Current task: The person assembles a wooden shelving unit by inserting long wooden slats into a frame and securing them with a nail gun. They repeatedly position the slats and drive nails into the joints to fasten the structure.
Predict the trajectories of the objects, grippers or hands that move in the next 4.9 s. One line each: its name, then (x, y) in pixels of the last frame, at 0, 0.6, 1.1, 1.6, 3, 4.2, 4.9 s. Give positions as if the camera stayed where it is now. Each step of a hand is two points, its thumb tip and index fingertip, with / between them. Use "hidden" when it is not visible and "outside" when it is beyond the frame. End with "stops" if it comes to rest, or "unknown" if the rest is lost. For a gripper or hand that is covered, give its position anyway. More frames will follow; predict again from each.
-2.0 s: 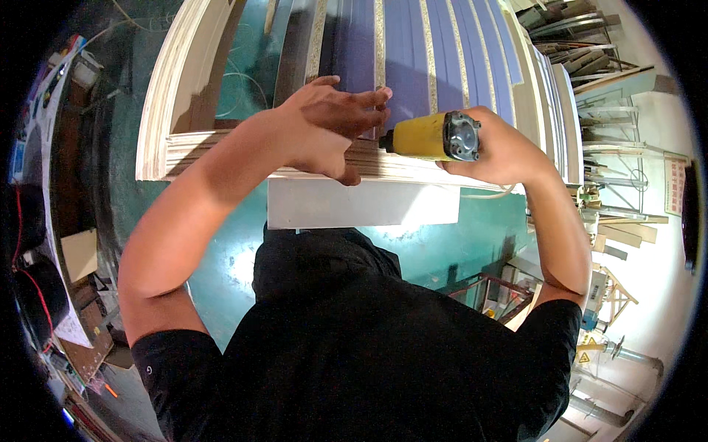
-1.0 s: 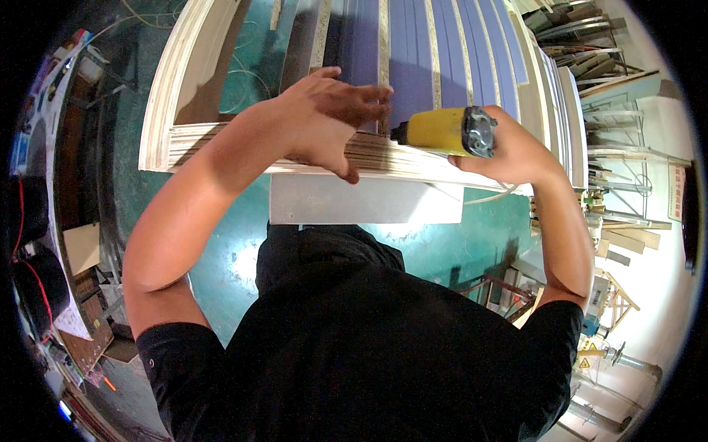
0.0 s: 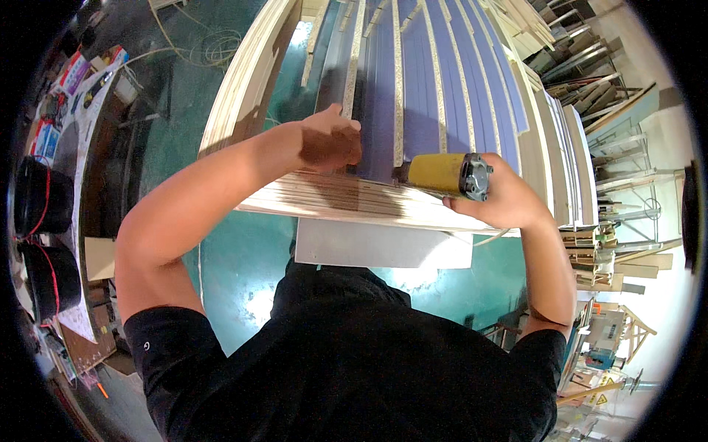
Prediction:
yellow pneumatic nail gun: (446, 175) (437, 175) (396, 163) (383, 158) (475, 312) hidden hidden
long purple chipboard slat: (357, 50) (387, 59) stops
left hand: (333, 158)/(336, 158) (336, 149)/(360, 139) (316, 204)/(353, 144) (317, 195)/(354, 142) (387, 223)/(384, 211) (410, 317)/(405, 313) (246, 343)/(246, 343)
right hand: (449, 205)/(447, 177) (445, 205)/(438, 181) (406, 194)/(396, 170) (396, 189)/(384, 158) (470, 313)/(468, 311) (440, 375)/(436, 375) (314, 303)/(316, 302)

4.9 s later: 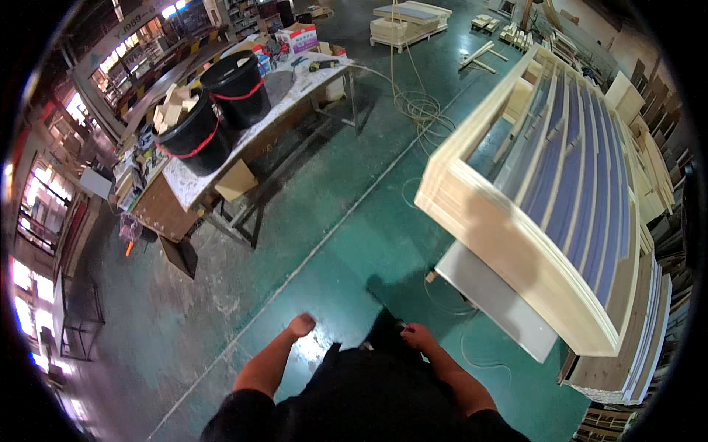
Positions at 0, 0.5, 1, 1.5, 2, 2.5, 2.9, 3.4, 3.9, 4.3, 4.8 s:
yellow pneumatic nail gun with black markings: (322, 65) (322, 65) (322, 65) (321, 67) (357, 74) (457, 132) (466, 112) (490, 66) (514, 51) (544, 52) (545, 44)
left hand: (312, 325)/(310, 327) (278, 281)/(280, 283) (308, 223)/(309, 228) (309, 172)/(311, 176) (329, 133)/(331, 138) (401, 95)/(400, 99) (466, 83)/(464, 85) (526, 61)/(548, 67) (522, 59)/(541, 69) stops
right hand: (399, 334)/(401, 335) (330, 234)/(333, 235) (325, 114)/(325, 109) (324, 78)/(325, 74) (359, 85)/(360, 83) (446, 139)/(449, 147) (460, 117)/(460, 127) (478, 69)/(486, 74) (501, 50)/(508, 57) (536, 53)/(545, 62) (536, 48)/(544, 56)

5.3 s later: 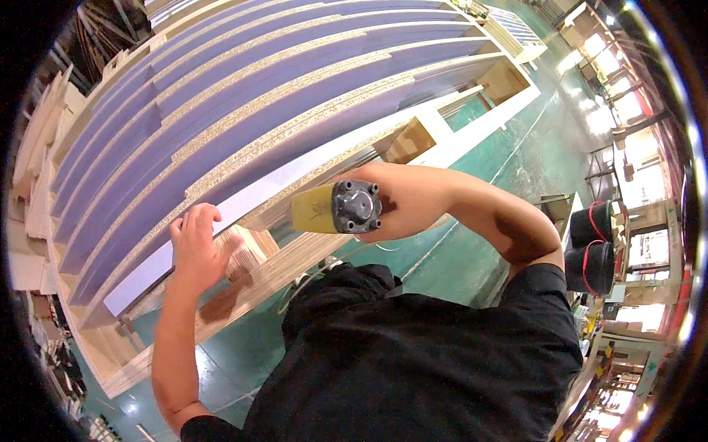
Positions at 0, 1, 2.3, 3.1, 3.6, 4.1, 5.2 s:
yellow pneumatic nail gun with black markings: (335, 208) (388, 202) (382, 208) (373, 216) (318, 183) (239, 171) (231, 193)
shorter purple chipboard slat: (293, 173) (311, 126) (301, 151) (293, 174) stops
left hand: (244, 243)/(216, 220) (195, 221)/(176, 218) (200, 233)/(186, 232) (217, 252)/(204, 227) (249, 271)/(226, 202) (261, 314)/(251, 236) (259, 308)/(258, 245)
right hand: (365, 238)/(335, 214) (405, 235)/(393, 215) (399, 240)/(387, 220) (394, 244)/(366, 212) (347, 211)/(323, 179) (270, 190)/(253, 179) (262, 207)/(246, 201)

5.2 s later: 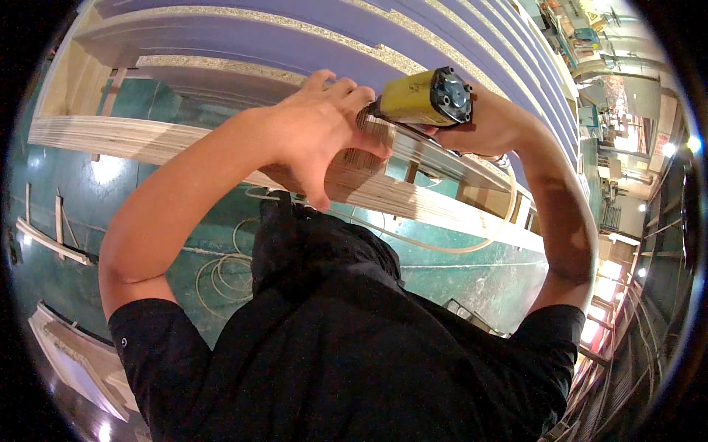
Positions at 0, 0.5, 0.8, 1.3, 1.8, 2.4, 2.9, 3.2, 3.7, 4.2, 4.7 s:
yellow pneumatic nail gun with black markings: (425, 99) (430, 105) (431, 106) (484, 158) (561, 226) (565, 222) (546, 197) (539, 196) (538, 196) (540, 196) (545, 207)
left hand: (317, 200)/(382, 153) (312, 197)/(382, 153) (312, 197)/(380, 152) (322, 195)/(391, 144) (484, 211)/(510, 174) (483, 241)/(521, 211) (487, 239)/(523, 200) (487, 237)/(520, 200) stops
right hand: (441, 141)/(421, 117) (445, 144)/(426, 119) (444, 147)/(428, 118) (493, 195)/(483, 168) (556, 242)/(560, 225) (564, 237)/(571, 215) (548, 219)/(543, 203) (542, 217)/(539, 197) (541, 217)/(539, 196) (545, 216)/(541, 200) (545, 229)/(545, 210)

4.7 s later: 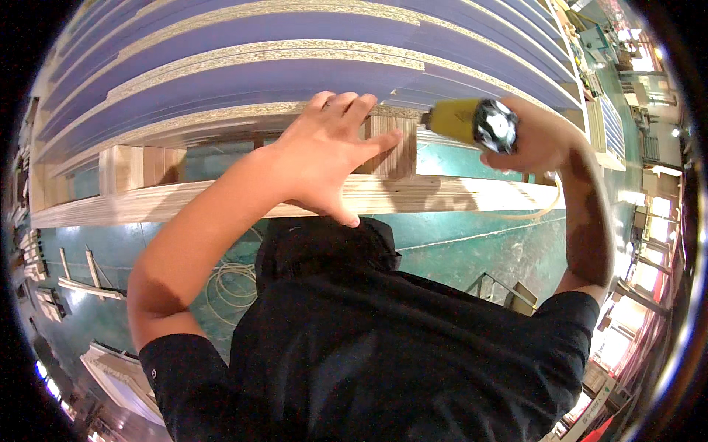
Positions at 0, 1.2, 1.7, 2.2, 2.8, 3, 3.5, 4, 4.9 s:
yellow pneumatic nail gun with black markings: (472, 123) hidden (151, 192) (120, 227) (98, 259) (92, 251) (79, 233) (89, 236) (96, 239)
long purple chipboard slat: (188, 71) (188, 71) (188, 71) (188, 71) (188, 71) (188, 71) (188, 71) (170, 98) (145, 84)
left hand: (348, 211)/(399, 136) (149, 314)/(152, 311) (75, 241)/(79, 240) (67, 235)/(79, 229) (66, 146)/(67, 148) (44, 99)/(46, 100) (29, 177)/(33, 171) (57, 151)/(63, 148) (63, 140)/(70, 135)
right hand: (487, 166)/(482, 130) (239, 220)/(245, 211) (150, 211)/(156, 204) (122, 230)/(130, 223) (94, 262)/(95, 264) (87, 253)/(93, 253) (74, 231)/(81, 232) (83, 233)/(89, 235) (90, 235)/(94, 237)

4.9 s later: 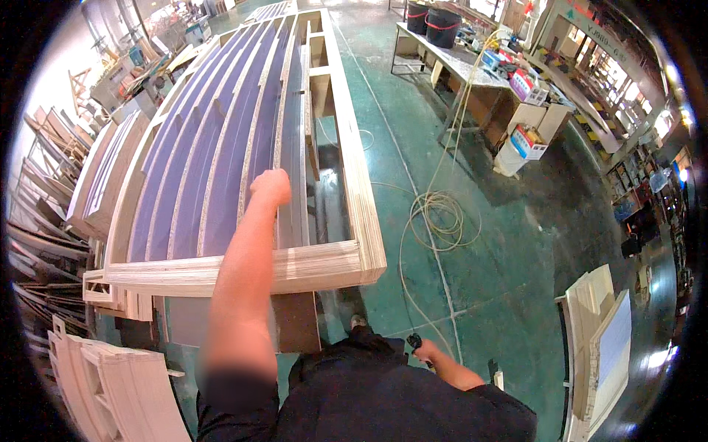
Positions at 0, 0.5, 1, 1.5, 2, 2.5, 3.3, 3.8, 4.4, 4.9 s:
yellow pneumatic nail gun with black markings: (416, 344) (426, 339) (414, 335) (418, 333) (457, 306) (397, 217) (307, 229) (311, 228) (304, 223) (271, 228)
long purple chipboard slat: (281, 116) (280, 146) (276, 155) (276, 161) (284, 183) stops
left hand: (280, 190)/(280, 185) (283, 210)/(284, 198) (278, 239)/(279, 220) (281, 237)/(281, 220) (268, 288)/(275, 232) (272, 284)/(280, 237) (277, 285)/(282, 232) (279, 283)/(282, 232) (247, 284)/(242, 226) (247, 280)/(250, 235)
right hand: (412, 354)/(415, 351) (421, 348)/(422, 343) (412, 347)/(412, 340) (415, 343)/(415, 339) (445, 303)/(450, 303) (403, 247)/(392, 209) (312, 255)/(309, 230) (319, 250)/(312, 229) (313, 245)/(308, 222) (280, 256)/(277, 226)

